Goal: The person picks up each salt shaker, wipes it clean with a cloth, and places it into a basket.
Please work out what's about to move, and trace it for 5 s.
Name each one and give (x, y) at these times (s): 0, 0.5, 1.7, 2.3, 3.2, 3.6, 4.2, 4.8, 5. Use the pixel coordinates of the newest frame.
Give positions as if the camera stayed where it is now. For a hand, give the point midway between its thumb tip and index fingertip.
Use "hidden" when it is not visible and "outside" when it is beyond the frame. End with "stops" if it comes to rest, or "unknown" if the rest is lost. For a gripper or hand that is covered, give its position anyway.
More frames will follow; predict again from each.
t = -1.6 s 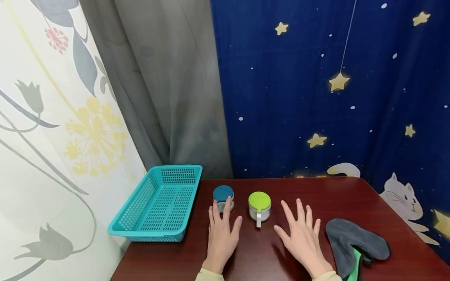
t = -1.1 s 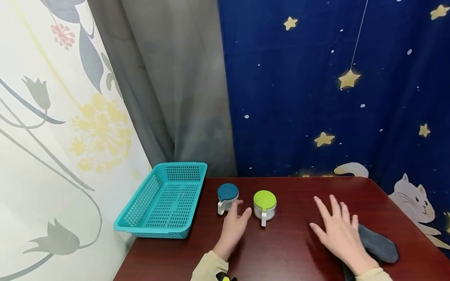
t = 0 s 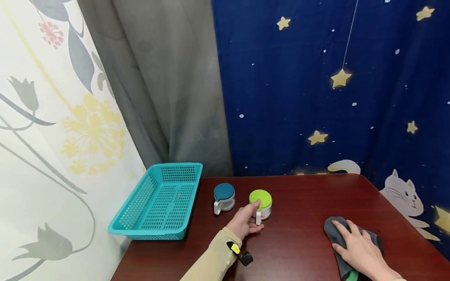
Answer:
green-lidded salt shaker: (261, 204) (262, 205) (252, 204) (253, 203) (254, 210) stops
gray and green cloth: (348, 245) (339, 248) (276, 235) (274, 244) (277, 235) (277, 239) (279, 243) (278, 239) (279, 233)
left hand: (259, 209) (253, 204) (246, 210) (248, 210) (248, 216) (247, 218) (248, 218) (244, 219) (244, 219)
right hand: (329, 235) (325, 236) (265, 218) (262, 230) (269, 213) (269, 216) (273, 220) (271, 214) (272, 209)

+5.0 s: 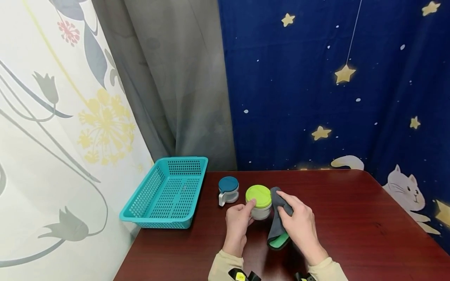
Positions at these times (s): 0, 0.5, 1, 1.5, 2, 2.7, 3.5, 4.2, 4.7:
green-lidded salt shaker: (259, 202) (260, 203) (264, 205) (264, 205) (267, 211) (268, 213) (266, 210) (266, 215) (267, 218)
gray and green cloth: (278, 216) (280, 217) (281, 229) (281, 230) (289, 218) (292, 222) (288, 230) (292, 223) (293, 224)
right hand: (274, 200) (275, 200) (277, 210) (277, 210) (280, 199) (280, 203) (277, 210) (278, 203) (278, 204)

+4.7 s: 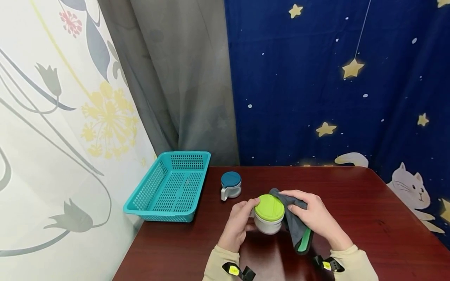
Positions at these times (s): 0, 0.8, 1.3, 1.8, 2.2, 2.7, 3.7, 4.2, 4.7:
green-lidded salt shaker: (269, 213) (270, 213) (269, 216) (274, 225) (277, 227) (267, 208) (272, 200) (272, 199) (266, 191)
gray and green cloth: (296, 220) (294, 229) (296, 225) (301, 223) (302, 229) (289, 223) (290, 206) (288, 204) (282, 205)
left hand: (255, 205) (255, 202) (254, 203) (262, 209) (265, 210) (251, 198) (255, 204) (256, 203) (251, 194)
right hand: (281, 200) (278, 208) (279, 204) (280, 204) (277, 210) (275, 204) (290, 190) (284, 196) (276, 204)

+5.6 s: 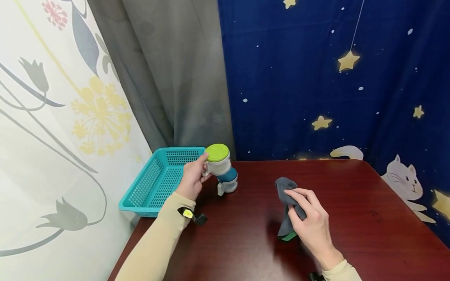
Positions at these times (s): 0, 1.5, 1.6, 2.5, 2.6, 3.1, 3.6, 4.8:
green-lidded salt shaker: (218, 159) hidden hidden (172, 170) stops
gray and green cloth: (288, 207) (298, 214) (298, 214) (295, 216) (295, 217) (294, 216) (290, 212) (283, 210)
right hand: (285, 200) (296, 205) (296, 205) (293, 207) (293, 206) (292, 206) (288, 203) (280, 200)

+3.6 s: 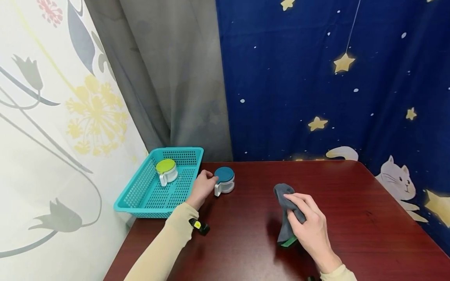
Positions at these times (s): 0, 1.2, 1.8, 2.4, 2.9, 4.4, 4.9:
blue-lidded salt shaker: (225, 180) (228, 183) (242, 184) (255, 185) (253, 185) (254, 190) (250, 190)
gray and green cloth: (287, 213) (280, 211) (272, 212) (267, 208) (267, 216) (273, 208) (269, 215)
left hand: (210, 176) (221, 183) (233, 187) (247, 191) (244, 191) (244, 196) (239, 196)
right hand: (284, 204) (277, 201) (267, 202) (259, 204) (258, 212) (269, 196) (266, 200)

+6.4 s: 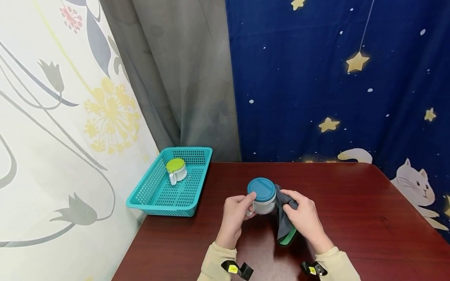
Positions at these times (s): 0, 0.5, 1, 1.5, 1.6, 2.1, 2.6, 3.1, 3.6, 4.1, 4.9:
blue-lidded salt shaker: (262, 195) (262, 196) (261, 197) (264, 204) (264, 205) (263, 202) (263, 202) (259, 202) (262, 211) stops
gray and green cloth: (284, 215) (284, 217) (286, 217) (290, 207) (291, 207) (290, 218) (288, 221) (286, 220) (292, 212) (288, 224) (289, 226)
right hand: (280, 197) (280, 199) (279, 199) (281, 190) (281, 190) (278, 196) (277, 199) (276, 200) (277, 195) (273, 202) (274, 206)

